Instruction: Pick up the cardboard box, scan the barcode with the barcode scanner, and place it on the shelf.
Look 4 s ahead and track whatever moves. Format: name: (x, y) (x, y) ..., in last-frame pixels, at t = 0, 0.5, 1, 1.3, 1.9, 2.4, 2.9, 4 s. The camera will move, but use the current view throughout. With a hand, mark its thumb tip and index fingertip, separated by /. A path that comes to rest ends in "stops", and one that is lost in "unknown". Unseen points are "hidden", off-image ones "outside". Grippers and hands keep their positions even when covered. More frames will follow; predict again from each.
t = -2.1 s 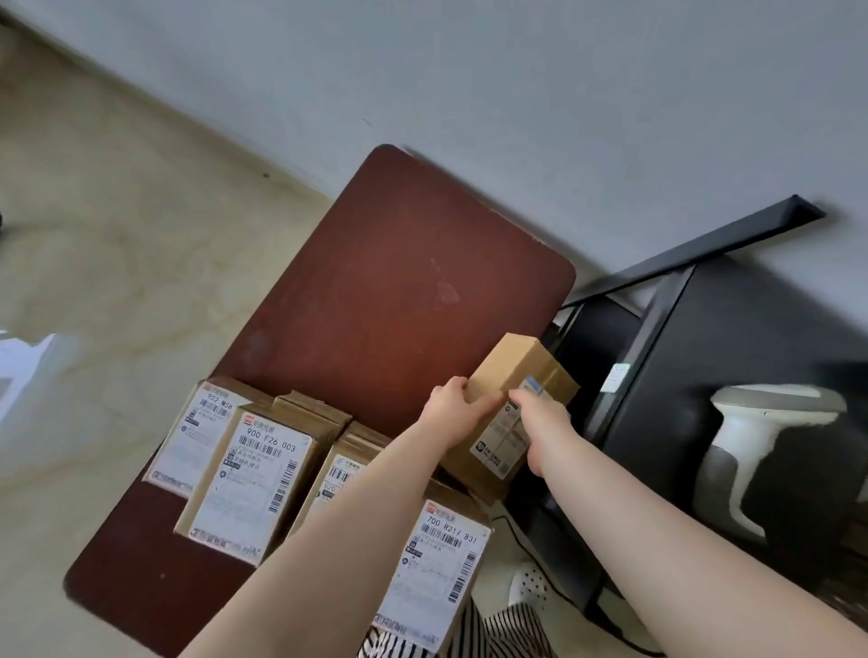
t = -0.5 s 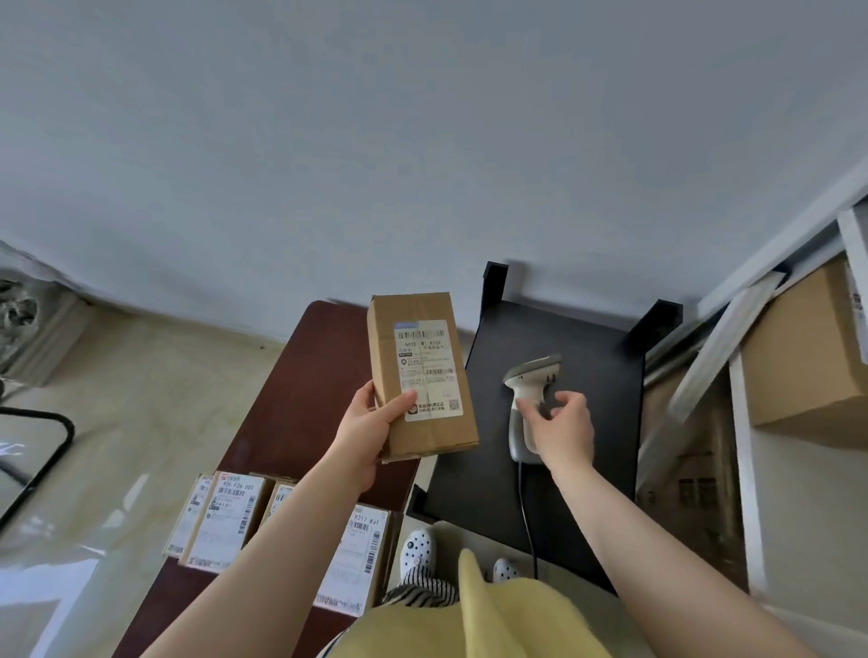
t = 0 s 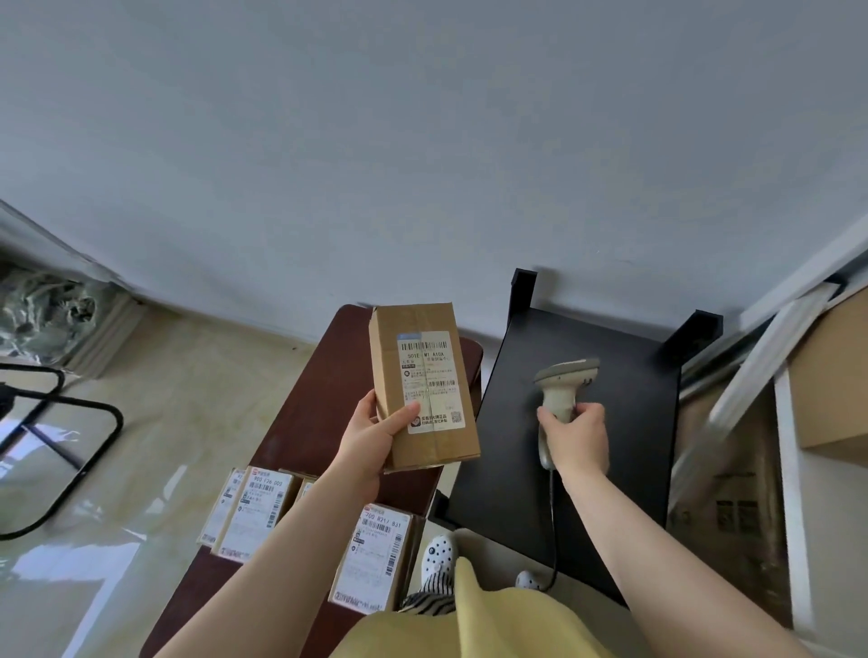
long cardboard box with blue-marked label: (425, 385) (423, 377) (427, 381) (444, 390) (445, 394) (404, 405) (397, 394) (580, 623)
white and grey barcode scanner: (559, 403) (500, 416) (505, 428) (510, 406) (505, 407) (568, 414) (562, 419) (587, 485)
left hand: (418, 407)/(393, 390) (425, 394)/(395, 385) (429, 401)/(396, 389) (443, 411)/(408, 394) (445, 415)/(408, 397) (401, 424)/(386, 412) (392, 422)/(384, 404) outside/(542, 610)
right hand: (543, 407)/(569, 411) (499, 399)/(476, 419) (502, 407)/(478, 428) (504, 383)/(478, 404) (502, 385)/(478, 402) (566, 401)/(574, 417) (553, 413)/(576, 427) outside/(582, 643)

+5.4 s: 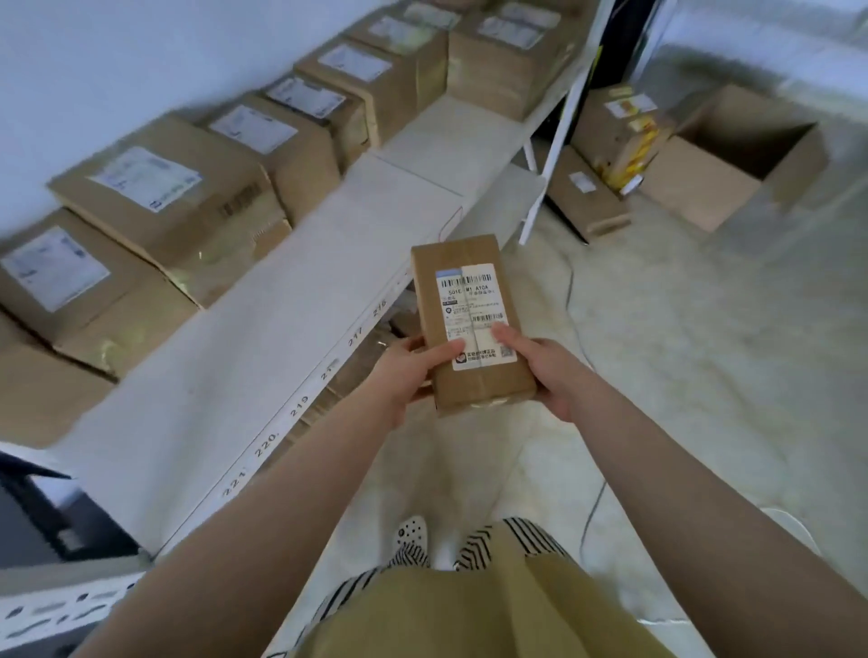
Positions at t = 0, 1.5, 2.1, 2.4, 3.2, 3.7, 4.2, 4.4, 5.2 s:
long cardboard box with blue-marked label: (472, 323) (481, 85) (478, 91) (479, 95) (486, 87) (486, 87) hidden hidden hidden
left hand: (464, 344)/(442, 338) (487, 95)/(464, 124) (486, 98)/(446, 122) (485, 101)/(446, 123) (478, 115)/(464, 132) (451, 258)/(446, 257) (435, 575)/(433, 574) outside outside
right hand: (488, 328)/(482, 350) (514, 83)/(515, 107) (502, 86)/(515, 115) (502, 89)/(519, 115) (530, 104)/(534, 128) (465, 215)/(469, 219) (414, 459)/(416, 458) (391, 601)/(393, 592) outside

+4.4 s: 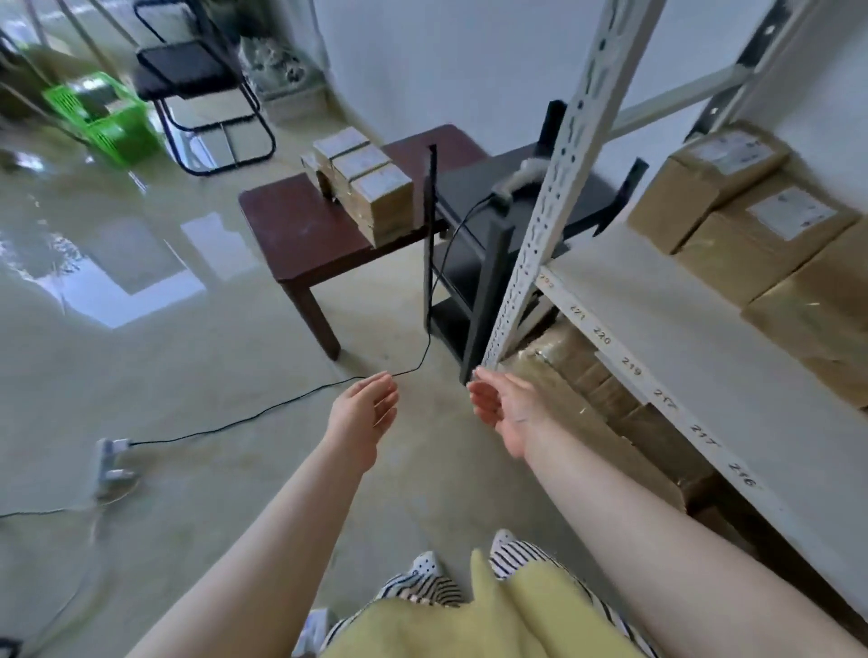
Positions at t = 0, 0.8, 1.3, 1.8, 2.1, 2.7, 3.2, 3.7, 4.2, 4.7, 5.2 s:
white and grey barcode scanner: (522, 179) (522, 179) (522, 179) (522, 179) (522, 179) (522, 179) (522, 179) (522, 179) (523, 178) (514, 134) (484, 81)
small cardboard box with red-marked label: (382, 191) (382, 191) (382, 191) (384, 198) (384, 203) (376, 175) (433, 59) (492, 72) (464, 89) (459, 93) (455, 95)
left hand: (392, 381)/(392, 379) (321, 222)/(321, 227) (349, 165)/(332, 191) (361, 176)/(346, 203) (365, 186)/(356, 211) (358, 165)/(361, 178) (408, 45)/(414, 70) (466, 58)/(471, 71) (448, 74)/(446, 91) (442, 83)/(442, 93) (433, 76)/(439, 89)
right hand: (472, 373)/(476, 376) (378, 208)/(382, 218) (382, 172)/(387, 189) (372, 181)/(381, 206) (371, 190)/(378, 210) (368, 161)/(375, 179) (415, 33)/(428, 56) (478, 59)/(488, 68) (509, 166)/(531, 183) (513, 121)/(511, 126) (480, 70)/(481, 82)

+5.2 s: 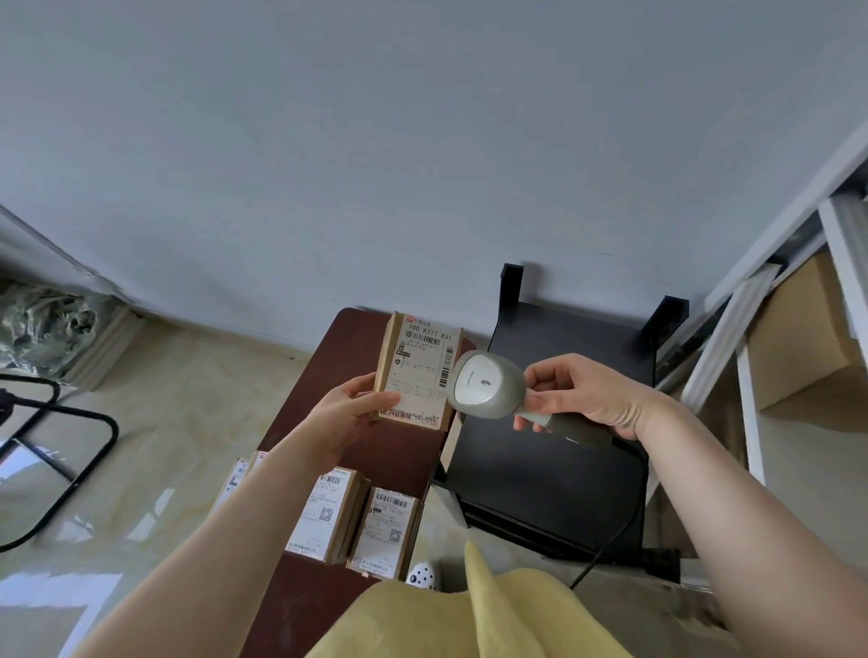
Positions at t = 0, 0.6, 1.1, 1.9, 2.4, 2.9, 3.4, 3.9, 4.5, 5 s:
white and grey barcode scanner: (522, 404) (505, 406) (483, 389) (458, 395) (511, 400) (540, 411) (541, 407) stops
small cardboard box with red-marked label: (419, 372) (418, 388) (413, 382) (414, 378) (408, 379) (427, 379) (451, 388) (493, 409) outside outside
left hand: (399, 401)/(395, 382) (398, 418)/(395, 395) (400, 415)/(393, 394) (419, 411)/(405, 394) (413, 410)/(396, 397) (419, 414)/(414, 397) (443, 424)/(436, 407) (482, 449)/(475, 423) outside/(596, 633) outside
right hand: (515, 403)/(518, 408) (491, 404)/(502, 415) (469, 381)/(469, 405) (457, 371)/(439, 393) (502, 379)/(501, 399) (529, 408)/(540, 414) (532, 403)/(545, 418) (513, 427)/(511, 427) outside outside

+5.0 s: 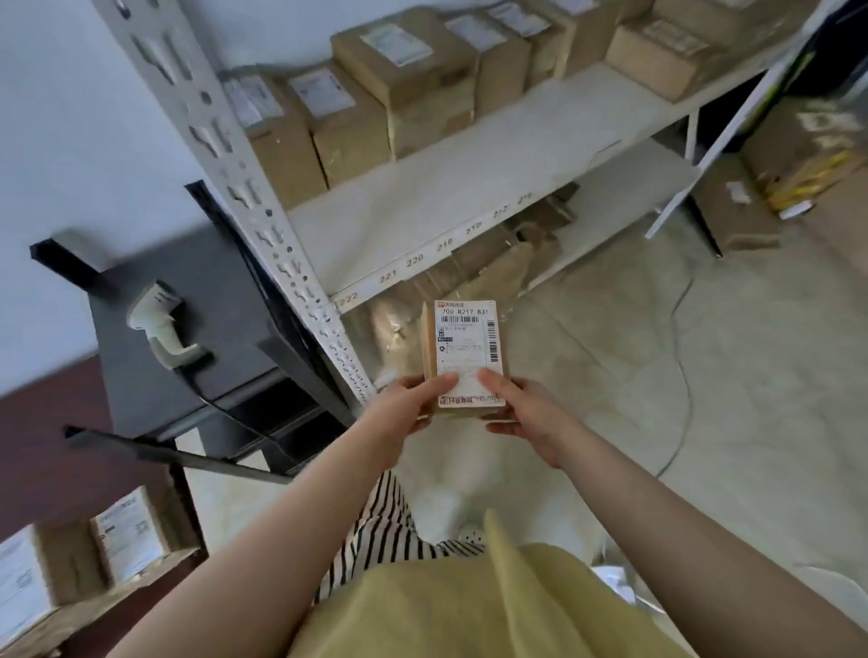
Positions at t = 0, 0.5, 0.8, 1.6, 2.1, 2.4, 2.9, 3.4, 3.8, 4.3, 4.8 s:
small cardboard box with red-marked label: (465, 355) (582, 275) (594, 217) (655, 99) (622, 77) (614, 68) (614, 71) (617, 65) (618, 62) (618, 62) hidden
left hand: (460, 376)/(451, 382) (588, 284)/(580, 296) (602, 215)/(591, 228) (682, 84)/(676, 108) (654, 54)/(639, 79) (639, 47)/(630, 67) (634, 57)/(621, 70) (640, 37)/(624, 63) (620, 61)/(611, 81) (563, 208)/(562, 208) (475, 406)/(480, 400)
right hand: (477, 371)/(472, 387) (608, 280)/(593, 298) (621, 208)/(608, 227) (701, 59)/(688, 100) (663, 48)/(653, 71) (646, 43)/(640, 68) (650, 39)/(648, 61) (652, 35)/(662, 48) (650, 58)/(638, 81) (594, 153)/(594, 156) (475, 322)/(476, 323)

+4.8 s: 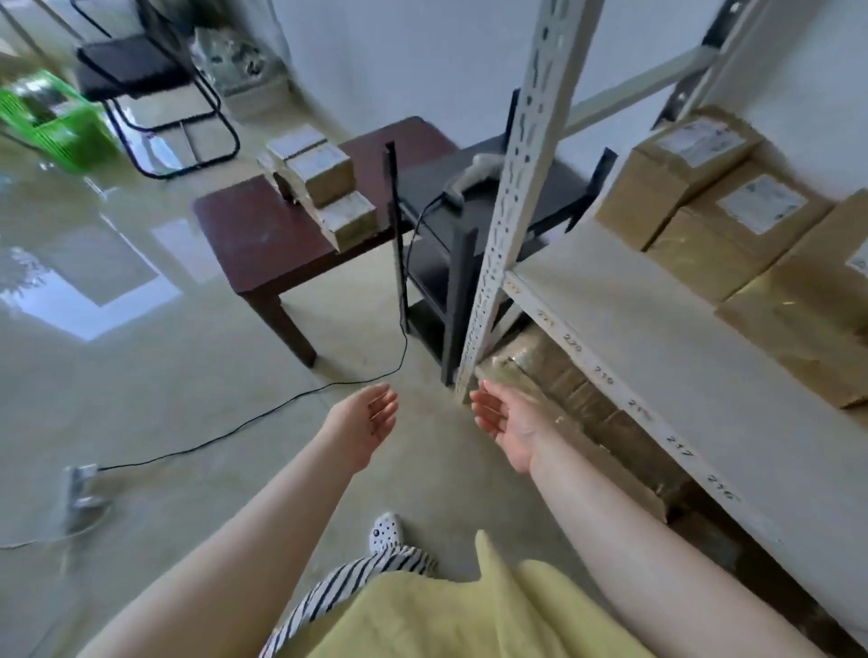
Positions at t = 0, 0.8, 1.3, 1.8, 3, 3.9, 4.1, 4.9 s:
white and grey barcode scanner: (472, 176) (472, 176) (472, 176) (472, 176) (472, 176) (469, 177) (474, 190) (452, 114)
small cardboard box with QR code label: (321, 171) (321, 171) (321, 171) (316, 169) (381, 89) (424, 93) (415, 96) (418, 108)
left hand: (390, 388)/(393, 390) (290, 232)/(296, 240) (290, 157)/(289, 183) (301, 155)/(286, 185) (350, 75)/(357, 96) (405, 85)/(404, 96) (399, 89)/(397, 99) (402, 101)/(401, 112)
right hand: (479, 385)/(479, 387) (332, 204)/(336, 212) (320, 139)/(326, 151) (322, 133)/(353, 147) (366, 50)/(406, 73) (466, 140)/(481, 159) (462, 156)/(482, 177) (448, 68)/(436, 89)

